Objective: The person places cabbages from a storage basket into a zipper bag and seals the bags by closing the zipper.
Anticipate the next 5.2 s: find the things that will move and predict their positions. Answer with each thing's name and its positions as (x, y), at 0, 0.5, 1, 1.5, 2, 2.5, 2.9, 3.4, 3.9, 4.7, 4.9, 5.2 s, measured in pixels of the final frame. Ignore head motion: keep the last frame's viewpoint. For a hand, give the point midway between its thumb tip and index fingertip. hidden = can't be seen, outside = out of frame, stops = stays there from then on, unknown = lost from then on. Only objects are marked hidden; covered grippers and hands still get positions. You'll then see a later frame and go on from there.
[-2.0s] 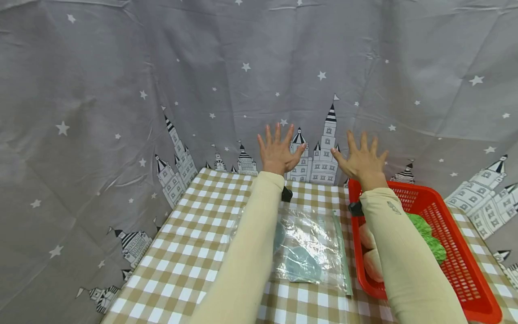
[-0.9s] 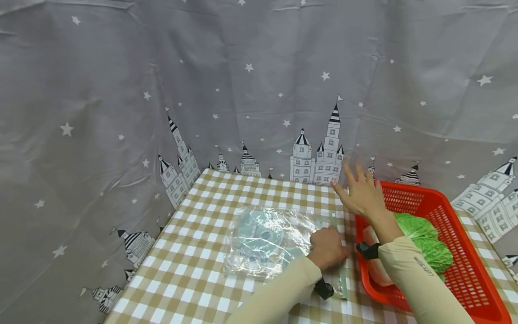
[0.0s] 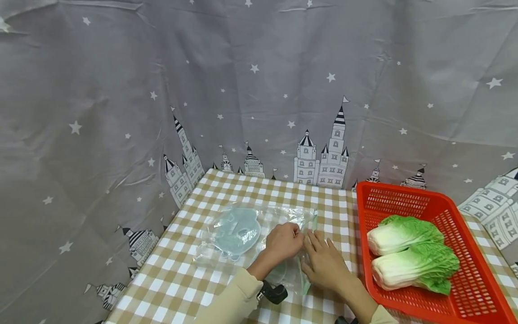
napa cabbage: (414, 267) (414, 267) (414, 267) (414, 267) (414, 267) (413, 265) (412, 274) (413, 278) (411, 256) (362, 233) (346, 234) (332, 237)
left hand: (288, 237) (287, 227) (288, 225) (288, 224) (288, 224) (289, 224) (289, 225) (289, 226) (289, 225) (288, 223) (287, 221) (281, 219)
right hand: (293, 249) (288, 264) (281, 261) (283, 255) (331, 249) (384, 259) (393, 274) (397, 279) (396, 259) (340, 233) (323, 231) (311, 234)

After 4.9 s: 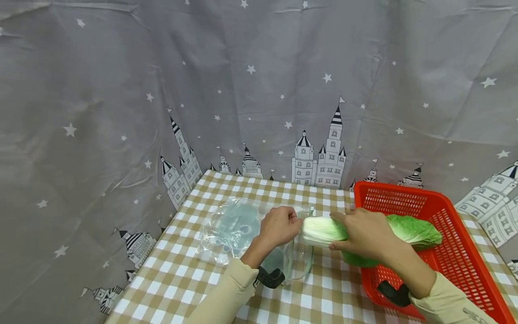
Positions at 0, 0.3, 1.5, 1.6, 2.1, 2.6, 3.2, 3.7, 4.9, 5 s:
clear zipper bag with green seal: (256, 238) (251, 237) (253, 232) (251, 230) (251, 232) (256, 230) (277, 221) (298, 194) (309, 223) (311, 225)
napa cabbage: (340, 235) (326, 238) (303, 256) (301, 255) (294, 254) (296, 248) (299, 233) (292, 206) (285, 232) (286, 232)
napa cabbage: (407, 231) (407, 231) (407, 231) (407, 231) (407, 231) (407, 231) (407, 231) (407, 231) (407, 231) (394, 234)
left hand: (285, 222) (278, 220) (291, 224) (291, 224) (285, 220) (279, 210) (260, 185) (257, 154) (309, 176) (311, 178)
right hand: (320, 231) (309, 234) (296, 239) (295, 238) (292, 232) (297, 232) (313, 207) (324, 165) (355, 209) (363, 221)

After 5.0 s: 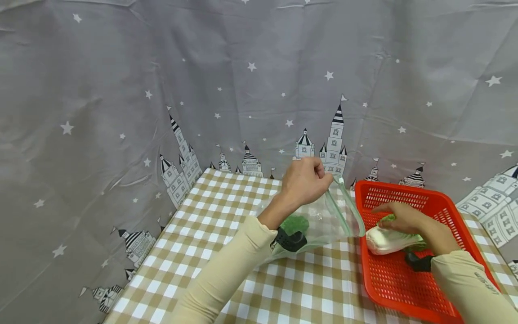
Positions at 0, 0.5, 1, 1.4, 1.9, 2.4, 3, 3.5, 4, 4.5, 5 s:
clear zipper bag with green seal: (312, 225) (313, 226) (312, 226) (307, 226) (303, 225) (298, 227) (292, 227) (288, 226) (285, 228) (309, 209) (311, 216)
napa cabbage: (287, 233) (289, 234) (291, 235) (289, 233) (285, 233) (282, 236) (274, 231) (269, 234) (267, 236) (301, 238) (321, 236)
napa cabbage: (398, 237) (396, 239) (390, 207) (363, 203) (342, 228) (339, 242) (337, 226) (326, 235) (323, 232) (307, 209) (291, 230)
left hand: (313, 178) (315, 182) (318, 186) (317, 184) (318, 184) (322, 191) (306, 181) (302, 179) (295, 176) (266, 154) (258, 158)
right hand: (364, 221) (376, 241) (370, 212) (338, 210) (322, 228) (317, 225) (350, 205) unknown

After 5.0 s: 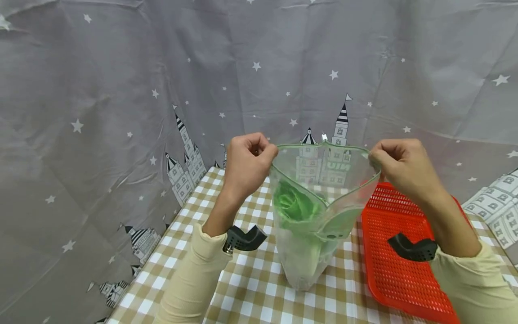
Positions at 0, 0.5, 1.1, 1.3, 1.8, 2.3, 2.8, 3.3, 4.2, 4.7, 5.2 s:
clear zipper bag with green seal: (316, 214) (312, 225) (314, 221) (312, 220) (312, 219) (320, 214) (319, 213) (316, 220) (315, 223) stops
napa cabbage: (325, 234) (322, 236) (319, 239) (315, 239) (314, 242) (326, 220) (324, 218) (321, 225) (312, 230) stops
napa cabbage: (298, 225) (299, 242) (301, 239) (300, 239) (301, 244) (303, 238) (304, 239) (301, 246) (296, 250) stops
left hand: (263, 157) (270, 144) (303, 151) (299, 149) (282, 147) (256, 151) (251, 162) (250, 171) (265, 175) (268, 179) (260, 177)
right hand: (359, 165) (338, 181) (343, 172) (331, 203) (341, 210) (381, 174) (378, 187) (373, 188) (273, 178) (270, 183) (278, 184)

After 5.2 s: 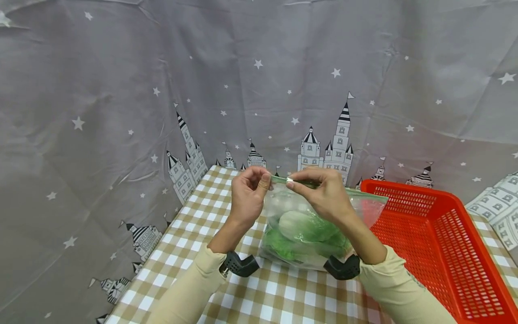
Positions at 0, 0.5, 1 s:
clear zipper bag with green seal: (314, 223) (305, 220) (301, 222)
left hand: (260, 175) (240, 170) (227, 172)
right hand: (278, 183) (313, 181) (358, 188)

